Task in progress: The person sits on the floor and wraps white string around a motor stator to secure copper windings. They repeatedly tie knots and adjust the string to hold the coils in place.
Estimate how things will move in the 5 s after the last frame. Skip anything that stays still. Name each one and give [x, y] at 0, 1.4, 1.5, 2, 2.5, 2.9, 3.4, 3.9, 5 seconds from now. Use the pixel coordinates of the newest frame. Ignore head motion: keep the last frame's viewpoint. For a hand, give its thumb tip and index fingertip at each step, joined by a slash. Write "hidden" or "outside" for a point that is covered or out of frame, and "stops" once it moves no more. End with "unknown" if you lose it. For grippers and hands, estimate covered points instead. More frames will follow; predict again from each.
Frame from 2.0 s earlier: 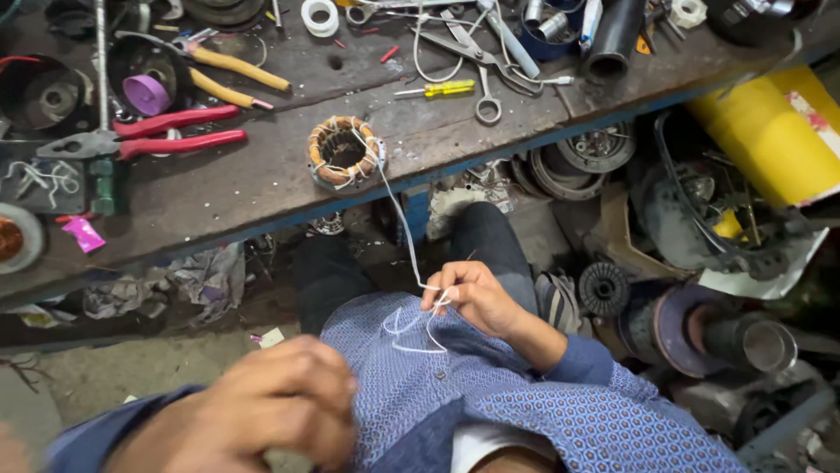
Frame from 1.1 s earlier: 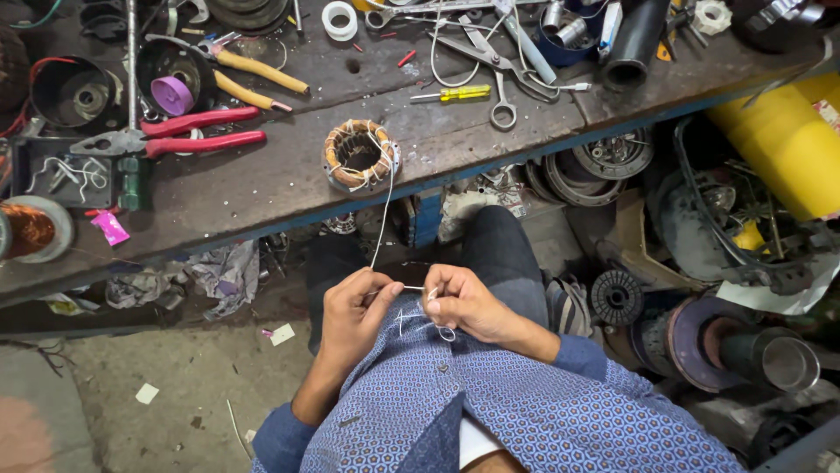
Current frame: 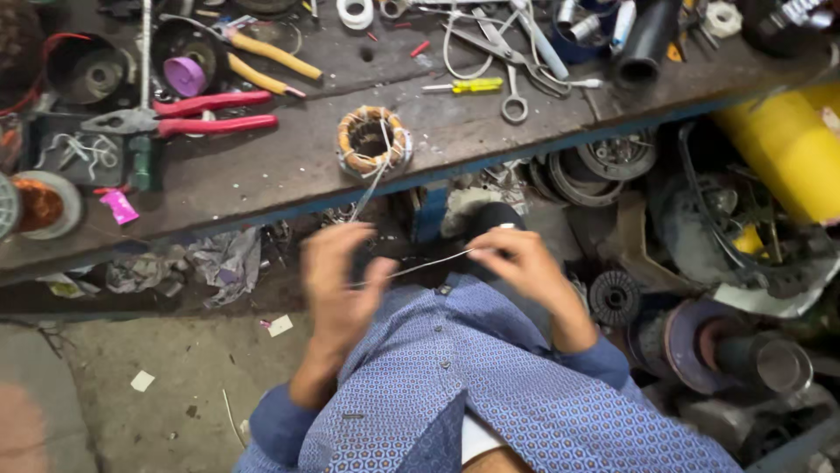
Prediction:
motor stator with copper windings: [373, 142] [373, 142] [373, 142] [373, 142] [373, 142] [373, 142] [373, 142] [373, 142] [387, 104]
white string: [400, 272] [309, 267] [333, 251] [364, 263] [300, 275] [386, 256] [336, 250] [342, 257] [407, 153]
left hand: [390, 259]/[367, 230] [205, 237]/[214, 247] [298, 238]/[298, 244] [233, 254]/[247, 255] [168, 288]/[183, 286] [365, 261]/[369, 260] [114, 286]/[128, 282] [417, 278]/[407, 251] [411, 125]/[370, 64]
right hand: [476, 256]/[474, 248] [542, 214]/[527, 218] [486, 242]/[478, 237] [451, 264]/[461, 274] [525, 222]/[524, 217] [422, 297]/[414, 289] [571, 218]/[567, 214] [448, 262]/[439, 251] [374, 4]/outside

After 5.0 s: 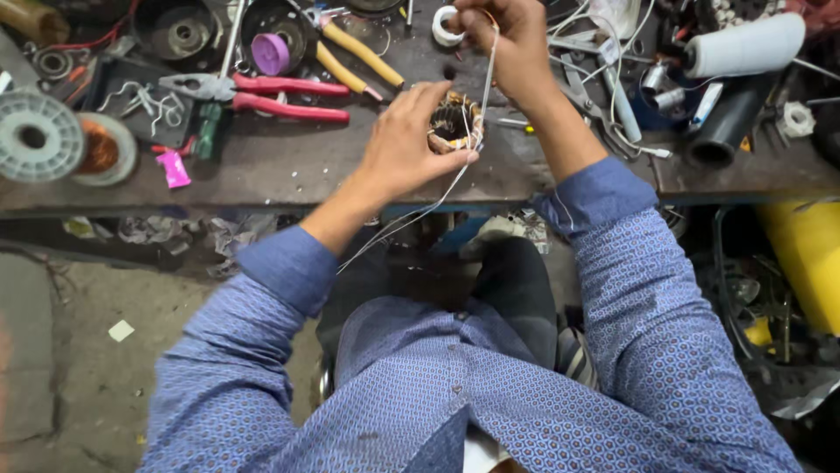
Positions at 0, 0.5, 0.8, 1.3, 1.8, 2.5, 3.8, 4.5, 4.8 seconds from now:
motor stator with copper windings: [453, 126] [440, 121] [440, 121] [440, 121] [440, 122] [440, 118] [447, 125] [439, 90] [442, 92]
white string: [457, 177] [462, 141] [455, 150] [457, 151] [464, 154] [462, 159] [464, 165] [450, 148] [447, 139]
left hand: [476, 157]/[448, 82] [439, 9]/[432, 37] [431, 27]/[439, 46] [444, 42]/[446, 56] [437, 107]/[430, 92] [434, 91]/[434, 87] [440, 106]/[425, 108] [435, 96]/[443, 49] [437, 98]/[443, 59]
right hand: [465, 14]/[461, 8] [460, 20]/[465, 9] [460, 21]/[467, 13] [461, 13]/[461, 11] [466, 30]/[466, 36] [460, 47]/[455, 49] [463, 59]/[461, 55] [488, 47]/[484, 35] [480, 56]/[474, 47]

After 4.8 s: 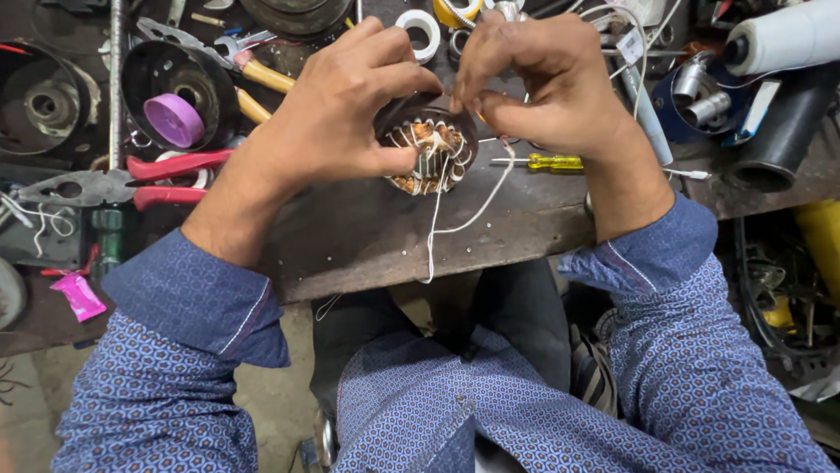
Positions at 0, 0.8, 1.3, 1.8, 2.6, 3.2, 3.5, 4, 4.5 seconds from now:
motor stator with copper windings: [428, 145] [424, 141] [423, 140] [428, 142] [437, 137] [438, 133] [441, 141] [428, 129] [432, 116]
white string: [446, 230] [440, 228] [436, 225] [440, 217] [447, 205] [446, 213] [444, 212] [444, 222] [434, 220]
left hand: [421, 148]/[425, 93] [416, 143]/[418, 87] [432, 148]/[422, 89] [423, 80]/[416, 64] [431, 81]/[426, 68] [423, 80]/[420, 69] [421, 97]/[423, 78] [416, 85]/[417, 99] [421, 86]/[413, 63]
right hand: [483, 99]/[476, 94] [474, 94]/[472, 89] [487, 82]/[481, 76] [468, 43]/[477, 36] [475, 30]/[483, 27] [492, 43]/[486, 41] [448, 83]/[453, 87] [440, 93]/[454, 87] [444, 80]/[458, 87]

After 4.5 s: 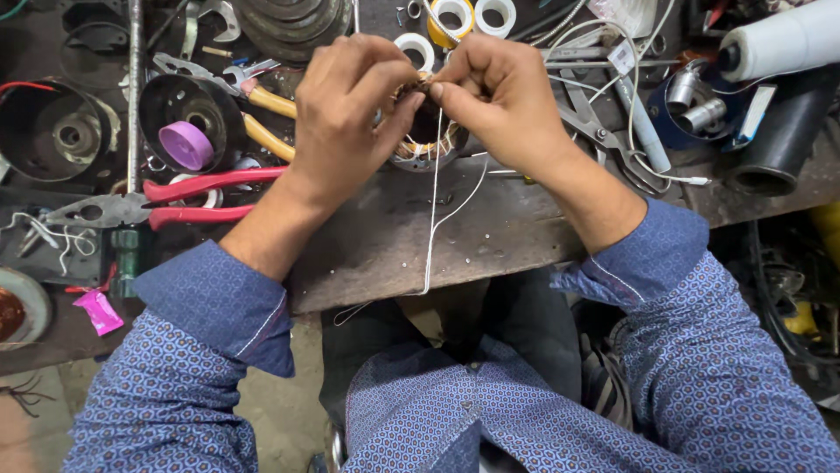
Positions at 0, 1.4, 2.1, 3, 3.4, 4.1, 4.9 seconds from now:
left hand: [414, 97]/[405, 76] [412, 96]/[405, 93] [408, 99]/[414, 88] [410, 97]/[410, 87] [418, 96]/[407, 90] [420, 99]/[418, 91] [423, 102]/[422, 97]

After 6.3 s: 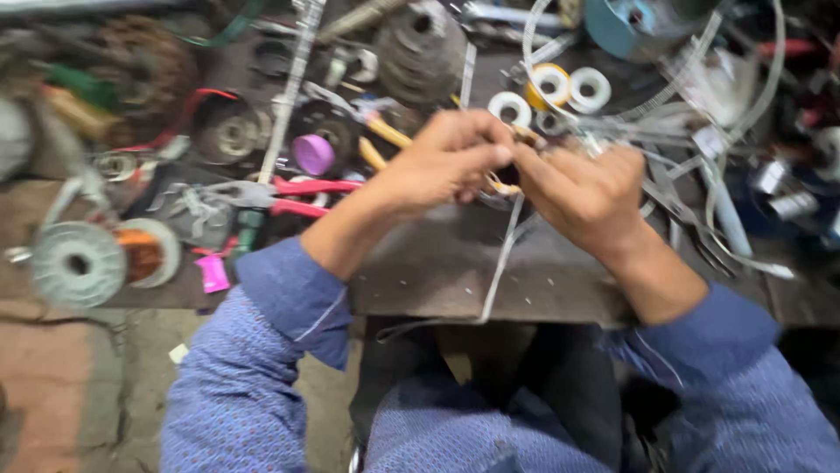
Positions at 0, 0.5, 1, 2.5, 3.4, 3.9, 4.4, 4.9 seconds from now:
motor stator with copper windings: [505, 171] [516, 176] [533, 172] [529, 167] [532, 169] [535, 169] [537, 165] [547, 161]
white string: [504, 252] [513, 243] [526, 254] [523, 247] [525, 255] [525, 251] [530, 252] [536, 244]
left hand: [507, 155]/[506, 156] [520, 155]/[524, 140] [537, 148]/[533, 143] [524, 156]/[521, 150] [535, 148]/[526, 143] [534, 137]/[532, 128] [543, 141]/[539, 131] [552, 137]/[552, 126]
right hand: [529, 167]/[518, 150] [545, 156]/[538, 150] [558, 153]/[559, 145] [547, 161]/[545, 149] [543, 161]/[544, 150] [554, 147]/[560, 140] stops

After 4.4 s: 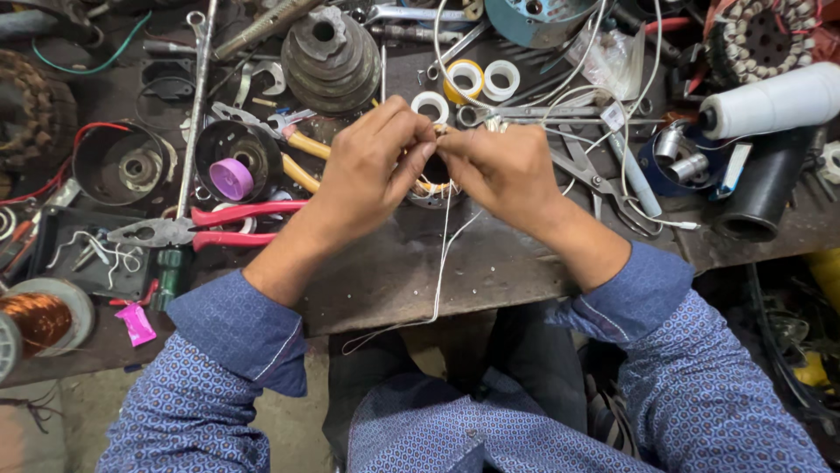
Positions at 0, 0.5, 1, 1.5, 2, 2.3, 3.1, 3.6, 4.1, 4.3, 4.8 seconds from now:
motor stator with copper windings: [432, 169] [440, 164] [448, 166] [447, 166] [449, 165] [447, 166] [453, 160] stops
white string: [444, 252] [448, 244] [455, 243] [454, 247] [456, 244] [454, 245] [456, 237] stops
left hand: [430, 146]/[424, 138] [437, 141]/[432, 132] [441, 157]/[449, 135] [445, 149]/[438, 144] [441, 159]/[451, 137] [447, 151]/[438, 145] [445, 156]/[456, 135] [449, 157]/[447, 142] [441, 152]/[430, 157] [450, 147]/[439, 139] [449, 152]/[441, 144]
right hand: [443, 151]/[444, 143] [449, 151]/[451, 141] [466, 149]/[464, 169] [461, 151]/[463, 143] [468, 149]/[457, 163] [464, 150]/[463, 149] [465, 150]/[460, 155] [463, 154]/[460, 148] [460, 167]/[455, 151] [465, 146]/[465, 132] [462, 152]/[461, 151]

